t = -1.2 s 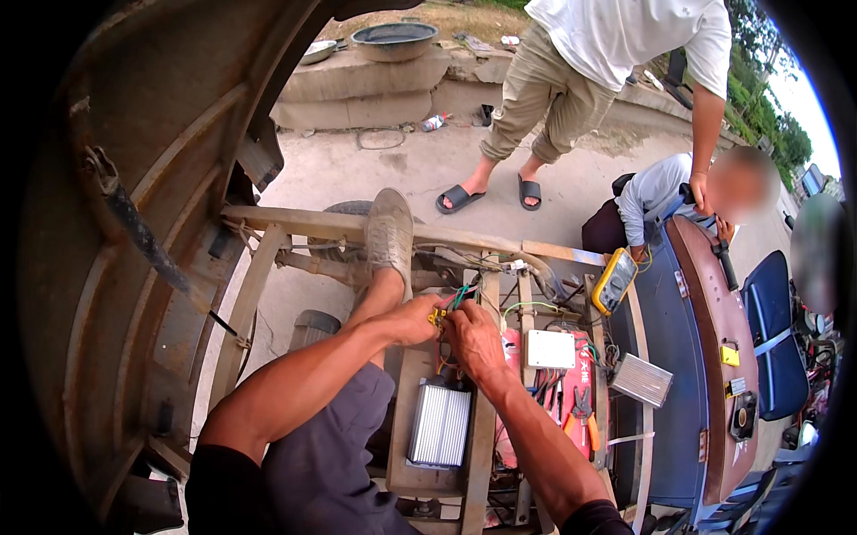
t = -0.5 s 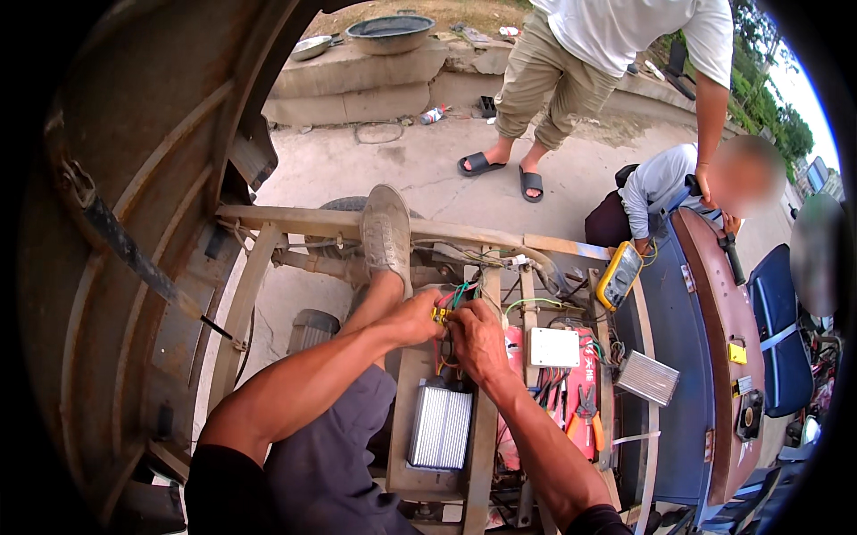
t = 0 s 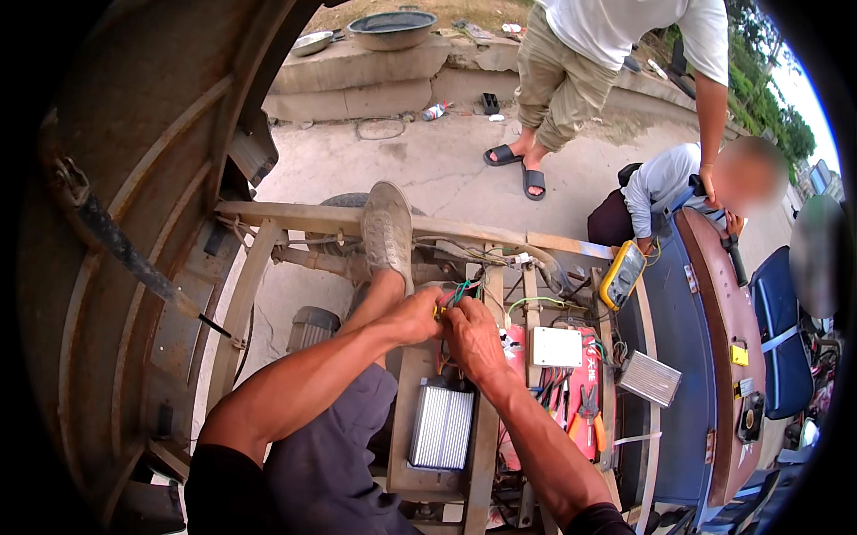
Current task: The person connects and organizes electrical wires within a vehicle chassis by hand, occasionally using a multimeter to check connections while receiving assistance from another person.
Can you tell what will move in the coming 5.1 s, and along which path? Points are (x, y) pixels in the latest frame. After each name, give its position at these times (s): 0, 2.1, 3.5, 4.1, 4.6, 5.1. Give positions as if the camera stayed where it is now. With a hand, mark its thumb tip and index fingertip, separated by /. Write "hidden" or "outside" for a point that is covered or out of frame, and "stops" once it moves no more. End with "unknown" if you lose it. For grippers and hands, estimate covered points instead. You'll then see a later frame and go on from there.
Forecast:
yellow terminal block with wires: (441, 310) (443, 311) (424, 312) (445, 315) (461, 316) (461, 317)
left hand: (446, 332)/(442, 305) (433, 326)/(436, 308) (411, 317)/(412, 300) (434, 321)/(437, 305) (449, 327)/(450, 309) (449, 332)/(452, 309)
right hand: (448, 323)/(452, 318) (456, 328)/(457, 321) (729, 326)/(726, 328) (574, 330)/(573, 330) (481, 327)/(483, 327) (482, 326)/(483, 332)

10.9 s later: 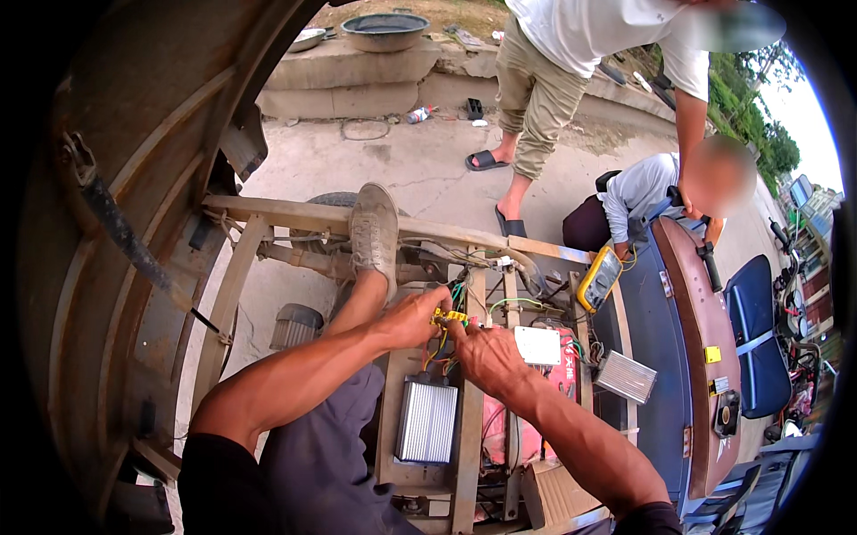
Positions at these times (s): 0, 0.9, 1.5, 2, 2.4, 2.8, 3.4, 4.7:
bundle of colored wires with white connectors: (454, 356) (454, 356) (454, 356) hidden hidden hidden (468, 341) (488, 329)
left hand: (441, 332)/(443, 308) (439, 332)/(442, 307) (439, 330)/(446, 307) (438, 331)/(444, 308) (438, 326)/(445, 308) (436, 326)/(447, 303) (440, 297)/(440, 311) (436, 303)/(438, 316)
right hand: (460, 340)/(462, 333) (472, 345)/(464, 327) (467, 330)/(466, 338) (467, 339)/(463, 328) (457, 333)/(465, 335) (460, 327)/(461, 325) (485, 346)/(494, 352) (444, 331)/(443, 319)

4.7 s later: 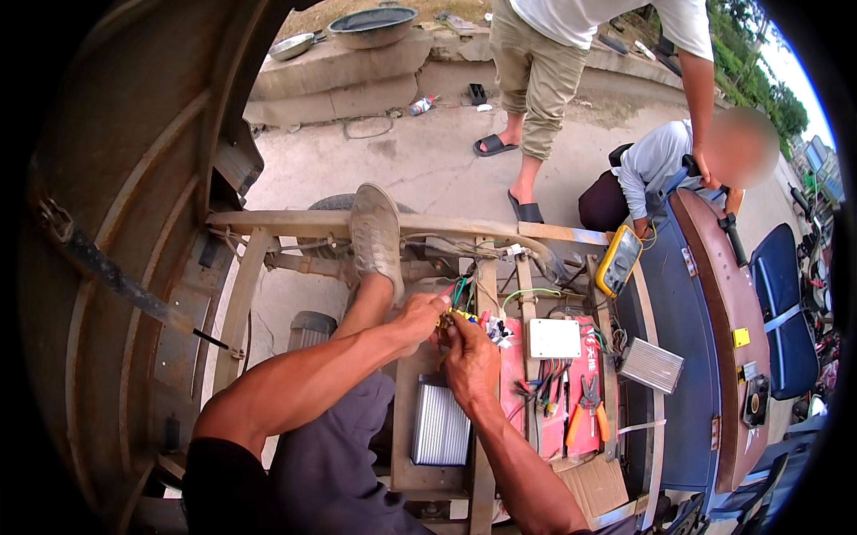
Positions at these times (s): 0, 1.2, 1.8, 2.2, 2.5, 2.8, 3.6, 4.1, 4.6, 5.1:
left hand: (448, 299)/(451, 312) (452, 299)/(456, 313) (448, 302)/(451, 314) (457, 303)/(459, 313) (455, 303)/(457, 314) (455, 302)/(457, 313) (448, 302)/(450, 312) (440, 306)/(435, 298) (450, 325)/(473, 307) (452, 323)/(467, 312)
right hand: (455, 330)/(454, 317) (455, 328)/(450, 313) (450, 331)/(451, 314) (475, 335)/(475, 320) (471, 337)/(469, 320) (467, 337)/(465, 320) (474, 341)/(489, 334) (485, 370)/(494, 368) (475, 385)/(482, 377) (471, 384)/(478, 373)

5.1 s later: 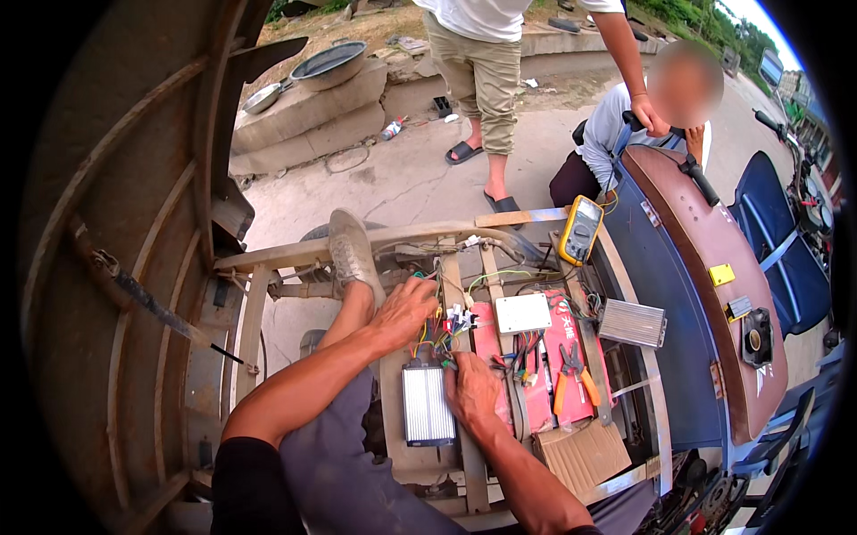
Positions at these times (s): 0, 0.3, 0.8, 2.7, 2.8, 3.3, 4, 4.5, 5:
yellow terminal block with wires: (434, 312) (433, 311) (437, 311) (406, 306) (406, 306) (406, 306) (406, 306) (406, 306) (399, 305)
left hand: (425, 316)/(436, 305) (420, 323)/(430, 312) (425, 319)/(425, 309) (339, 464)/(363, 509) (349, 497)/outside (412, 301)/(422, 286) (450, 344)/(458, 339) (388, 286)/(390, 287) (390, 277)/(403, 287)
right hand: (452, 368)/(456, 357) (450, 367)/(454, 358) (450, 369)/(454, 358) (451, 371)/(460, 337) (451, 373)/(459, 338) (453, 371)/(458, 339) (447, 370)/(451, 345) (449, 371)/(458, 337) (451, 371)/(459, 339)

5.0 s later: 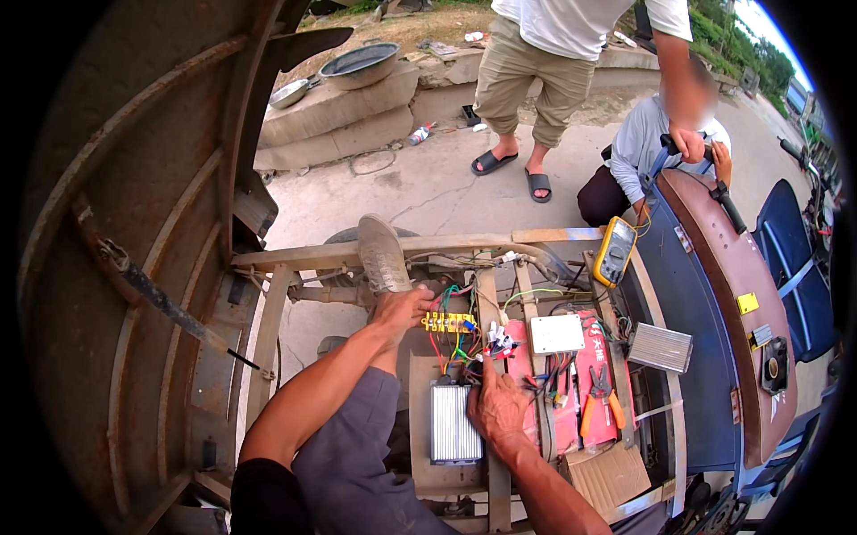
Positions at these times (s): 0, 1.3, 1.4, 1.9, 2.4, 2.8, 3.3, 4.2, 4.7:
left hand: (422, 287)/(433, 298) (445, 303)/(443, 311) (446, 301)/(445, 309) (448, 308)/(452, 320) (450, 318)/(456, 331) (449, 320)/(455, 333) (450, 327)/(454, 335) (451, 332)/(454, 333) (450, 329)/(454, 325)
right hand: (480, 388)/(491, 356) (480, 390)/(491, 360) (481, 390)/(493, 361) (481, 389)/(490, 362) (479, 390)/(488, 364) (479, 391)/(489, 364) (482, 387)/(487, 366) (462, 351)/(453, 348) (456, 347)/(452, 353)

